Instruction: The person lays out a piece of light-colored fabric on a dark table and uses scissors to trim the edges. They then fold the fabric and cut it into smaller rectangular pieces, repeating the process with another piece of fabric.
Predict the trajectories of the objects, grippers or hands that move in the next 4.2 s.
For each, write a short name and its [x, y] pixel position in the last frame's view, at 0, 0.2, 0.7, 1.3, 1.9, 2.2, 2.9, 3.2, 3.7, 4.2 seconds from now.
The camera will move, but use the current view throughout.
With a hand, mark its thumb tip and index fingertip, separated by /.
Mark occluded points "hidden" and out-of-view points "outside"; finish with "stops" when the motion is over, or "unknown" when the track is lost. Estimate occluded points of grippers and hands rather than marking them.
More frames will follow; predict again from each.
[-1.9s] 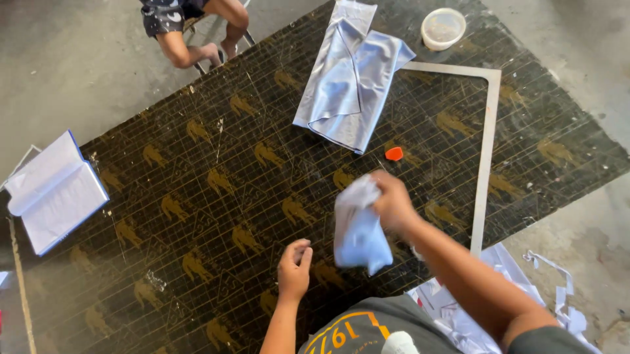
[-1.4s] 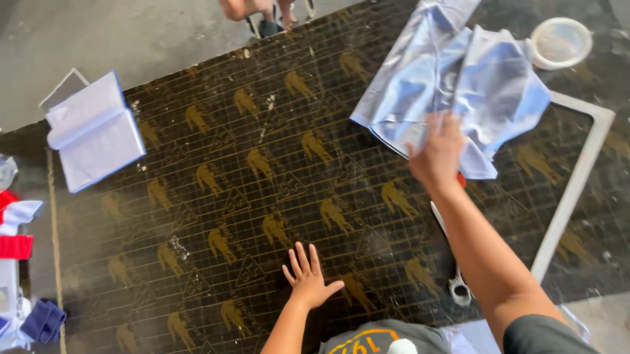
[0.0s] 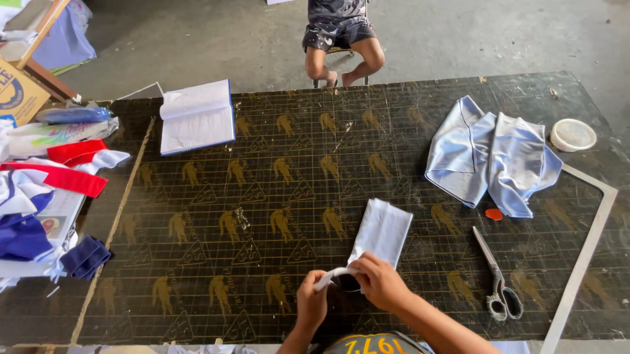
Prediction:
printed fabric panel with lettering: [377, 239] [374, 251] [356, 256] [335, 247] [356, 251] [358, 227] [357, 221] [358, 241] [366, 259] [356, 288]
left hand: [327, 280]/[328, 278] [336, 288]/[337, 273] [313, 248]/[316, 243] [304, 217]/[308, 213] [354, 269]/[344, 264] [274, 224]/[286, 215] outside [303, 281]/[295, 268] [295, 277]/[280, 273] [286, 274]/[282, 260]
right hand: [354, 272]/[350, 270] [345, 269]/[349, 273] [365, 233]/[368, 245] [379, 247]/[376, 245] [383, 243]/[396, 241] [407, 161]/[424, 155] [431, 325]/[441, 322] [428, 287]/[429, 274] [434, 274]/[445, 275] [453, 267]/[453, 246]

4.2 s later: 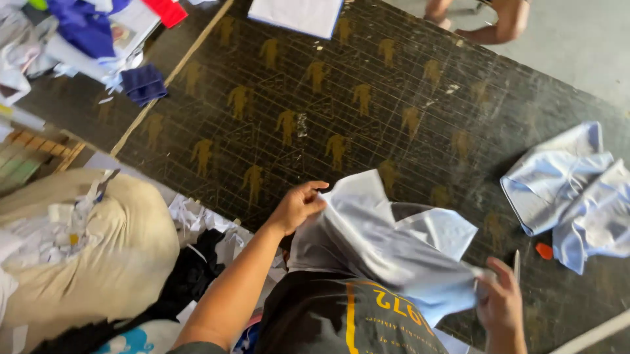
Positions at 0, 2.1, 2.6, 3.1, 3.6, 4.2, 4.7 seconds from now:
printed fabric panel with lettering: [379, 246] [492, 87] [402, 174] [379, 213] [381, 209] [379, 208] [386, 202]
left hand: [327, 200]/[328, 186] outside [304, 203]/[309, 201] [338, 209]/[343, 194] [344, 152]/[345, 142] [329, 177]/[328, 173] [335, 144]/[336, 147]
right hand: [478, 277]/[489, 259] outside [461, 276]/[452, 282] [439, 261]/[444, 255] [455, 216]/[457, 206] [456, 212]/[463, 210] [476, 194]/[482, 194]

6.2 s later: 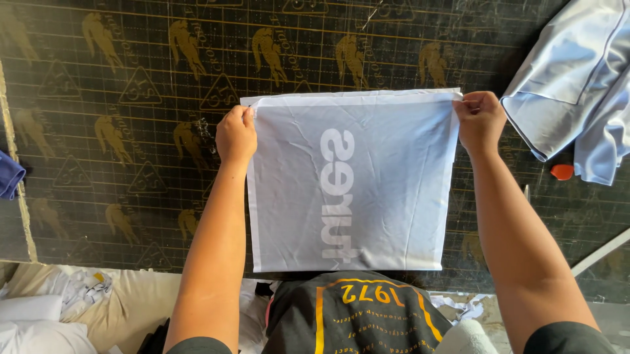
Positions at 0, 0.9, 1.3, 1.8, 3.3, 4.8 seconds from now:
large metal scissors: [527, 193] [527, 193] [527, 193] [503, 218] [417, 289] [421, 240]
left hand: [249, 111]/[249, 115] [301, 146]/[281, 116] [329, 203]/[306, 172] [319, 223]/[291, 193] [357, 259]/[352, 226] [355, 260]/[351, 226]
right hand: [456, 103]/[465, 98] [413, 159]/[421, 131] [380, 252]/[383, 225] [500, 267]/[515, 255] [414, 323]/[423, 323] [411, 279]/[423, 280]

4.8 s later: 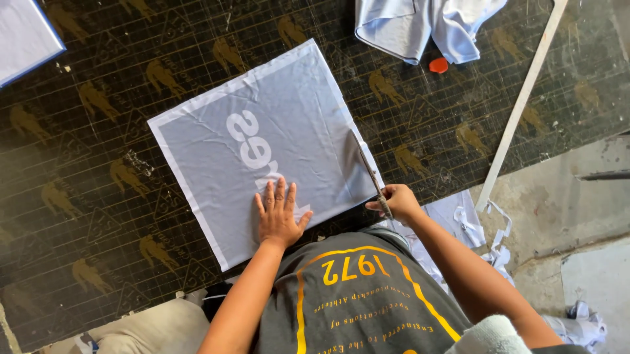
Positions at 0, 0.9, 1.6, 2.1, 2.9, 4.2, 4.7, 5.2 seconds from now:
printed fabric panel with lettering: [266, 152] [266, 152] [266, 152] [266, 152] [266, 152] [274, 177] [276, 176] [281, 173]
large metal scissors: [374, 182] [356, 133] [344, 107] [335, 89] [395, 150] [268, 294] [250, 301] [246, 295]
thin white fabric strip: hidden hidden hidden hidden [371, 122] [407, 156] stops
left hand: [311, 214]/[293, 185] [312, 214]/[293, 185] [312, 213]/[293, 184] [312, 214]/[293, 185] [312, 213]/[295, 184] [221, 276]/[217, 268] [217, 276]/[215, 270] [214, 275]/[215, 272]
right hand: [367, 207]/[378, 205] [349, 163]/[363, 160] [338, 135]/[353, 135] [330, 115]/[343, 112] [386, 176]/[399, 175] [281, 331]/[290, 329] [246, 336]/[258, 336] [238, 329]/[250, 325]

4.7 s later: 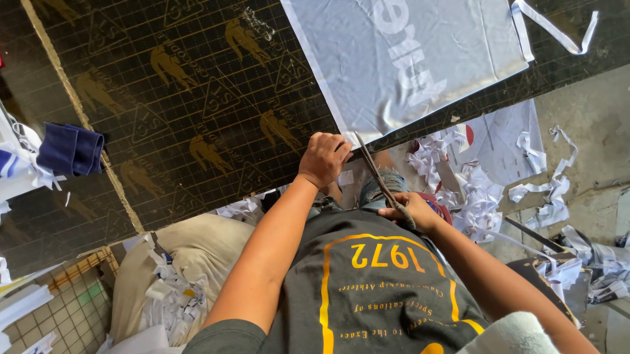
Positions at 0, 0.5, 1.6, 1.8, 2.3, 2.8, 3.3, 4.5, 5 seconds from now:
printed fabric panel with lettering: [406, 49] [405, 49] [405, 25] stops
large metal scissors: [381, 183] [376, 177] [365, 151] [357, 130] [345, 99] [329, 69] [313, 35] [388, 126] outside
thin white fabric strip: hidden hidden hidden [346, 134] [336, 110] [330, 98] [328, 97] [303, 55] outside
left hand: [354, 151]/[347, 147] [351, 150]/[349, 148] [347, 150]/[348, 154] [351, 152]/[347, 158] [351, 153]/[345, 158] [351, 152]/[346, 156] [349, 151]/[343, 157] [349, 151]/[342, 155] [525, 0]/[528, 1]
right hand: [379, 216]/[390, 217] [370, 209]/[380, 208] [359, 184]/[374, 183] [352, 159]/[366, 162] [344, 133]/[358, 136] [326, 101]/[342, 106] [312, 68]/[327, 75] [376, 153]/[383, 144] [580, 122]/[584, 131]

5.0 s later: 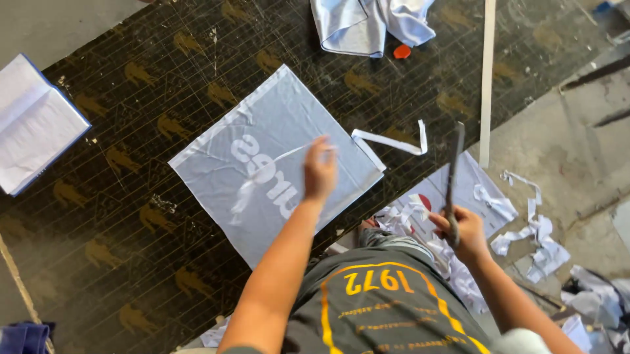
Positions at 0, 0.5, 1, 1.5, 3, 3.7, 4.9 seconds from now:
printed fabric panel with lettering: [274, 162] [274, 162] [278, 168] [278, 170] [299, 207] [311, 210] [310, 207]
large metal scissors: [451, 187] [492, 169] [414, 111] stops
left hand: [333, 148]/[333, 150] [444, 214]/[446, 208] [292, 264]/[283, 258] [278, 263]/[276, 262] [295, 227]/[273, 211] [257, 193]/[256, 194] [244, 200]/[245, 201]
right hand: [428, 216]/[437, 221] [469, 213]/[480, 214] [432, 136]/[431, 124] [371, 186]/[367, 184] [342, 194]/[346, 188] [346, 148]/[347, 147] [349, 148]/[348, 146]

